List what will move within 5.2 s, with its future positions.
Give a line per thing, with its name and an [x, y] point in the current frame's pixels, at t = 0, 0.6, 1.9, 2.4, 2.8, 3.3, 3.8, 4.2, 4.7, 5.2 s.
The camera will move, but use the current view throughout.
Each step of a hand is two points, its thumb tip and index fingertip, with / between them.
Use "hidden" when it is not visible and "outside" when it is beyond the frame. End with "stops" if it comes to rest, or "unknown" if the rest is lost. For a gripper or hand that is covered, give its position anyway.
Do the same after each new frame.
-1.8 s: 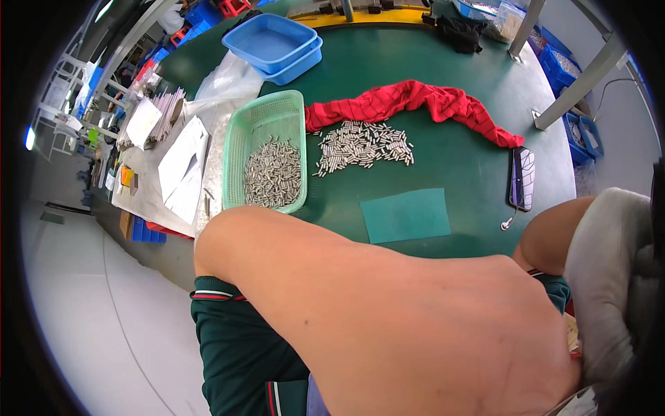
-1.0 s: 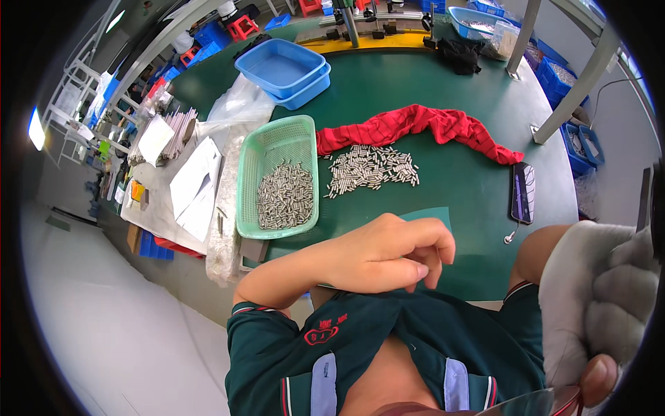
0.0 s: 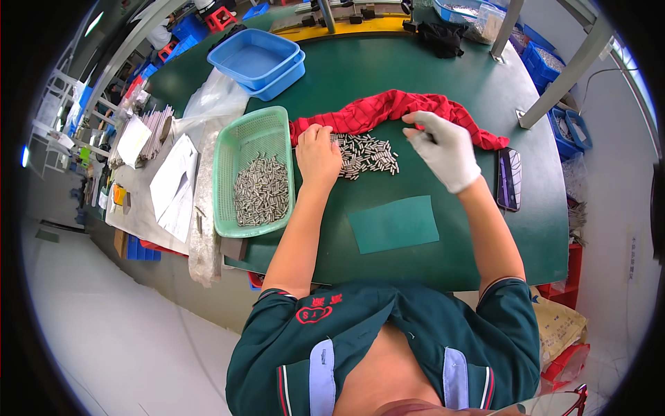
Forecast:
red checked cloth: [400, 104] [377, 107] [381, 105] [371, 105] [375, 100] [383, 99] stops
thin metal blade: [429, 136] [373, 112] hidden hidden hidden [381, 121] [392, 128] [417, 153] [393, 176] [367, 187]
left hand: [335, 144]/[331, 130] [331, 119]/[315, 116] [323, 127]/[315, 116] [336, 137]/[327, 127] [328, 132]/[325, 124] [333, 147]/[331, 133] [354, 200]/[355, 191] [347, 231]/[347, 223] [299, 241]/[302, 240] [250, 213]/[273, 219]
right hand: [409, 134]/[408, 118] [370, 114]/[368, 107] [362, 93]/[368, 93] [365, 93]/[368, 92] [365, 87]/[369, 84] [378, 123]/[381, 120] [401, 128]/[402, 129] [414, 159]/[421, 156] [388, 180]/[396, 178] [361, 190]/[368, 188]

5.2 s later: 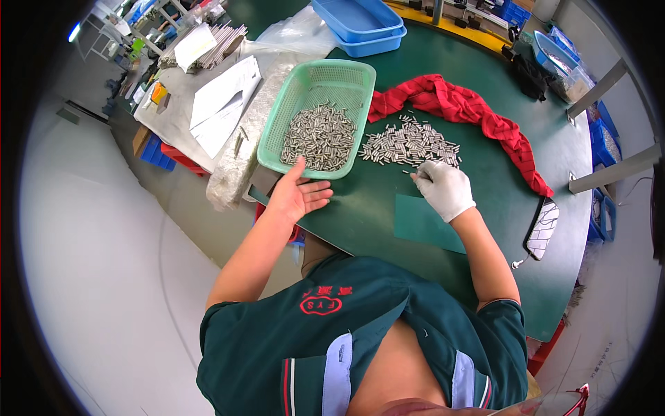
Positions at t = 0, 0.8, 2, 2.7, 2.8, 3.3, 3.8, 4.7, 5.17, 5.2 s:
green plastic basket of pins: [317, 119] [311, 111] [297, 106] [317, 108] stops
pile of small metal pins: [410, 142] [410, 142] [417, 144] [415, 147] [413, 146] [407, 143] [425, 141] [429, 148] [424, 139] [424, 139]
left hand: [298, 153]/[314, 168] [287, 160]/[298, 156] [270, 158]/[276, 145] [295, 152]/[302, 148] [291, 145]/[301, 148] [393, 164]/[375, 135] [427, 143]/[407, 112] [443, 133]/[436, 108] [396, 139]/[373, 113] [397, 137]/[374, 112]
right hand: [417, 175]/[423, 176] [402, 178]/[410, 180] [367, 155]/[363, 151] [402, 143]/[401, 140] [406, 142]/[403, 140] [429, 136]/[426, 130] [460, 177]/[460, 166] [489, 171]/[484, 165] unknown

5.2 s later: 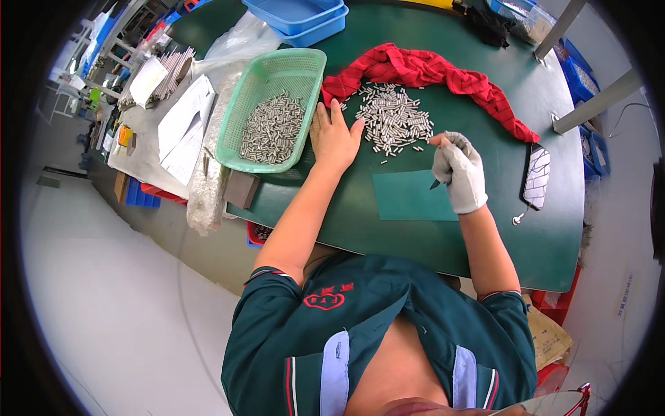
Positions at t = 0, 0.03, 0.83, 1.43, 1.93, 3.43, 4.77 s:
thin metal blade: hidden hidden hidden [332, 91] [365, 101] [424, 195] hidden
left hand: [362, 120]/[333, 100] [362, 119]/[333, 99] [297, 138]/[287, 138] [276, 130]/[266, 136] [297, 140]/[288, 139] [377, 156]/[374, 152] [380, 185]/[380, 183]

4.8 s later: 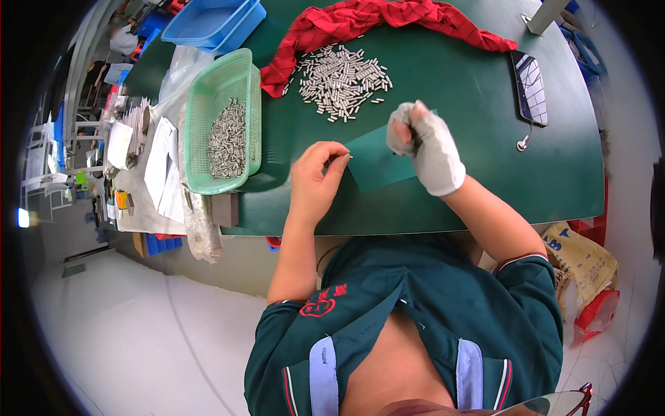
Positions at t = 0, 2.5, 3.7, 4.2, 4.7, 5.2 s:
small metal pin: [350, 157] [368, 175] [340, 164] [336, 161] [338, 159] hidden
left hand: [348, 157]/[346, 155] [363, 178]/[363, 175] [339, 165]/[337, 162] [335, 163]/[332, 157] [333, 160]/[331, 155] [208, 151]/[203, 146]
right hand: [413, 103]/[408, 138] [400, 106]/[394, 148] [397, 147]/[390, 173] [385, 163]/[372, 179] [389, 158]/[353, 161] [392, 152]/[355, 162]

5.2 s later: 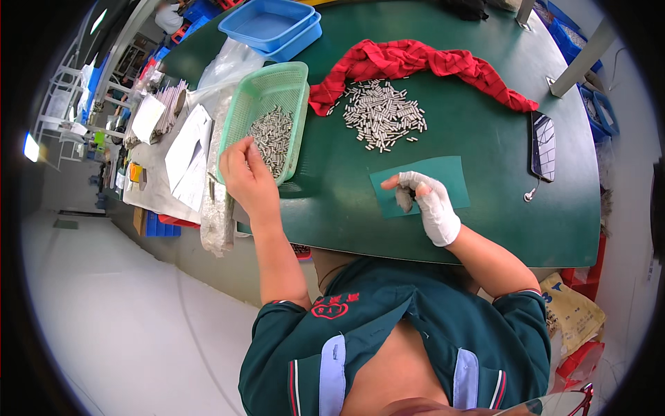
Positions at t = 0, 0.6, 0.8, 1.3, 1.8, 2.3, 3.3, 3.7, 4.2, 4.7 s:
small metal pin: hidden hidden hidden [364, 154] [362, 157] [364, 137] [365, 151] stops
left hand: [254, 146]/[251, 141] [366, 152]/[365, 148] [365, 152]/[364, 148] [360, 151]/[359, 149] [357, 152]/[356, 151] [362, 137]/[361, 136] [363, 149]/[365, 152] stops

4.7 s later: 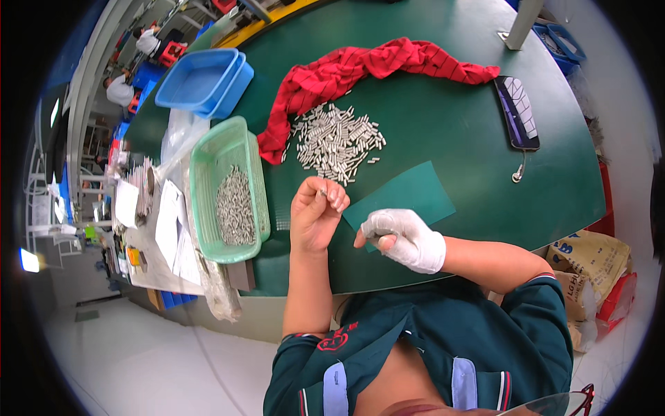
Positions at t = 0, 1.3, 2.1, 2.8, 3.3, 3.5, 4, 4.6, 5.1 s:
small metal pin: [322, 192] [350, 189] hidden hidden hidden hidden hidden [361, 214] [362, 217]
left hand: [320, 194]/[323, 193] [347, 192]/[344, 186] [336, 198]/[335, 195] [357, 216]/[363, 208] [360, 217]/[367, 206] [360, 218]/[365, 207] [362, 217]/[365, 206] [350, 214]/[347, 210] [359, 218]/[357, 215]
right hand: [374, 243]/[365, 245] [383, 236]/[367, 239] [386, 234]/[364, 237] [388, 227]/[368, 229] [390, 224]/[370, 228] [390, 223]/[370, 229] [388, 221]/[369, 226] [398, 209]/[372, 225] [402, 184]/[396, 216]

